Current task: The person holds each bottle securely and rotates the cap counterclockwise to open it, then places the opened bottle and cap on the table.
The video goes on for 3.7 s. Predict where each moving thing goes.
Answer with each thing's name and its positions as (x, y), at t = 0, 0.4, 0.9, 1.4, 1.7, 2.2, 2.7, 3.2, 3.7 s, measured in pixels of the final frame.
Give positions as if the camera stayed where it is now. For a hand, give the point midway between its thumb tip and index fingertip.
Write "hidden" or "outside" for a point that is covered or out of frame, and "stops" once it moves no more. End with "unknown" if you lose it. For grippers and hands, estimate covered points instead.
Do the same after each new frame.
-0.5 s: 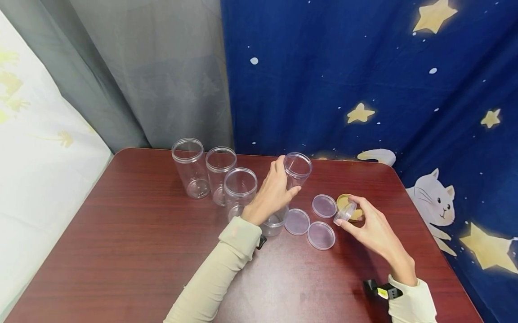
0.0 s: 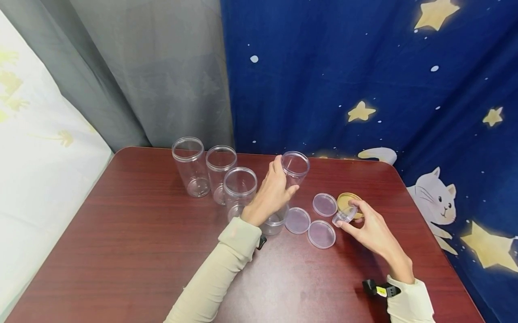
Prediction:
clear round plastic lid: (345, 215) (344, 218) (343, 221) (341, 224) stops
right hand: (340, 214) (338, 216) (338, 219) (337, 223) (336, 224) (332, 226) (334, 226) (334, 225) (335, 221)

